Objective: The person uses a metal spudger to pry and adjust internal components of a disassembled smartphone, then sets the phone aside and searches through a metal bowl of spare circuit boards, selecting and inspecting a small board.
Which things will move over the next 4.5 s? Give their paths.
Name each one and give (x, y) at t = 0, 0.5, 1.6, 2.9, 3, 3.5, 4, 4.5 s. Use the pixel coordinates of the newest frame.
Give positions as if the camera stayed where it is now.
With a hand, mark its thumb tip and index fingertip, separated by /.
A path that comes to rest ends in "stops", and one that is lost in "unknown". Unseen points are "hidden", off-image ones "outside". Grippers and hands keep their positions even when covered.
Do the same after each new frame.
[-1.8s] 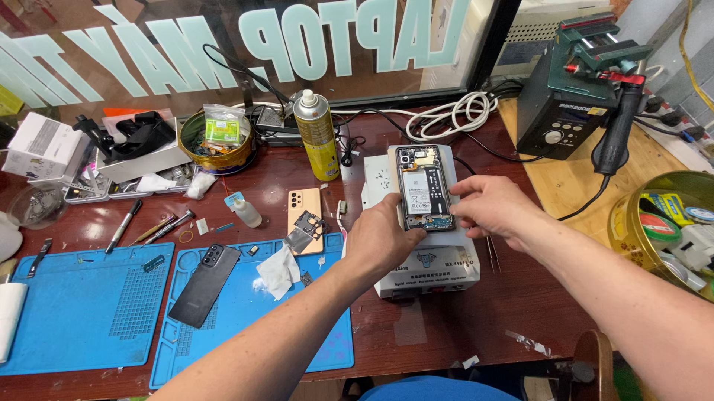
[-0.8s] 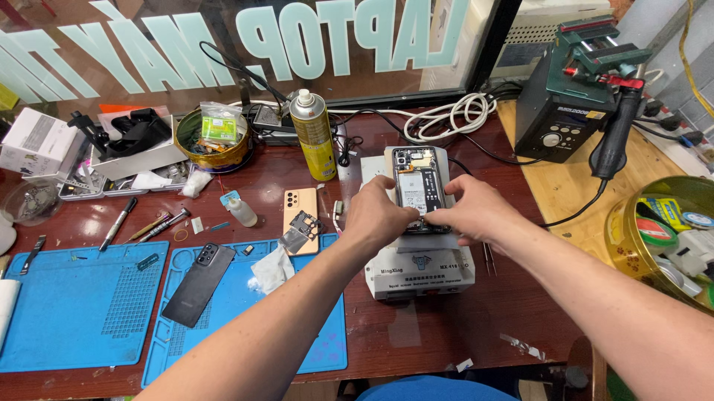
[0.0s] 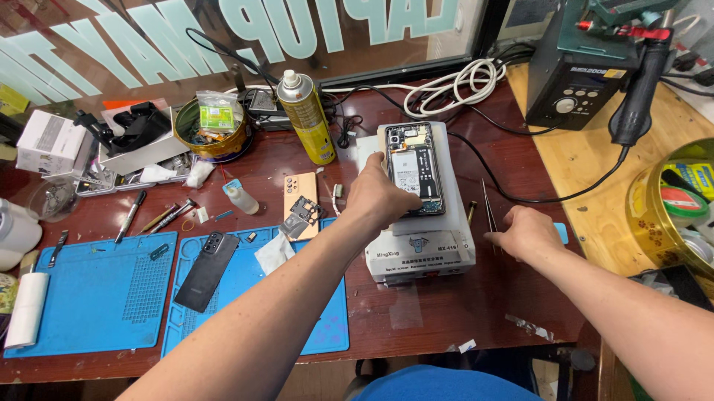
long metal tweezers (pry tool): (491, 217) (492, 212) (517, 177) stops
left hand: (416, 206)/(380, 158) (411, 203)/(404, 193) (406, 198)/(408, 192) (421, 201)/(411, 199) stops
right hand: (486, 237)/(510, 222) (487, 231)/(492, 226) (471, 192)/(464, 185) (467, 193)/(462, 188) stops

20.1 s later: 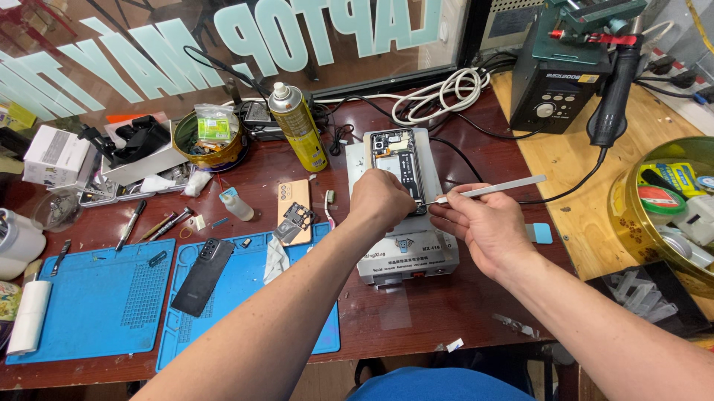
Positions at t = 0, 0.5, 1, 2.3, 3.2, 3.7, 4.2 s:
long metal tweezers (pry tool): (486, 190) (487, 190) (488, 189) (488, 186) (427, 170) (422, 171) (477, 238)
left hand: (408, 206)/(406, 205) (407, 204)/(406, 202) (410, 207)/(406, 201) (411, 203)/(406, 201) (419, 205)/(407, 201) (422, 205)/(412, 200) (382, 203)/(376, 204)
right hand: (453, 193)/(454, 191) (454, 194)/(455, 191) (453, 194)/(455, 190) (454, 191)/(455, 189) (426, 200)/(429, 202) (429, 199)/(439, 205) (476, 240)/(485, 238)

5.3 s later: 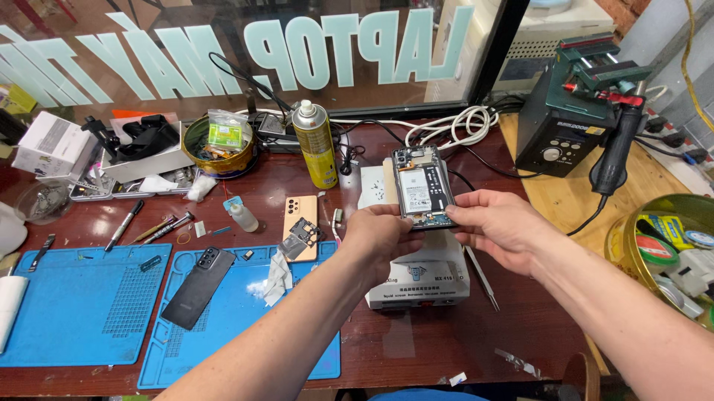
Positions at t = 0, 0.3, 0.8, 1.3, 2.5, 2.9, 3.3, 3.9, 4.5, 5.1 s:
disassembled smartphone: (424, 188) (436, 174) (409, 156) (409, 145) (419, 198) (420, 201) (418, 197) (422, 200) (428, 196) (438, 200)
left hand: (408, 220)/(406, 212) (412, 213)/(410, 199) (403, 181)/(408, 172) (407, 175)/(413, 165) (425, 189)/(425, 173) (420, 178)/(424, 169) (414, 171)/(423, 167) (415, 177)/(416, 174) (414, 187)/(426, 187) (426, 190)/(436, 192)
right hand: (450, 208)/(449, 204) (461, 185)/(446, 186) (451, 195)/(424, 181) (444, 195)/(426, 175) (451, 148)/(442, 144) (447, 148)/(437, 148) (452, 155)/(440, 153) (446, 160)/(432, 165) (462, 161)/(440, 172) (473, 148)/(460, 155)

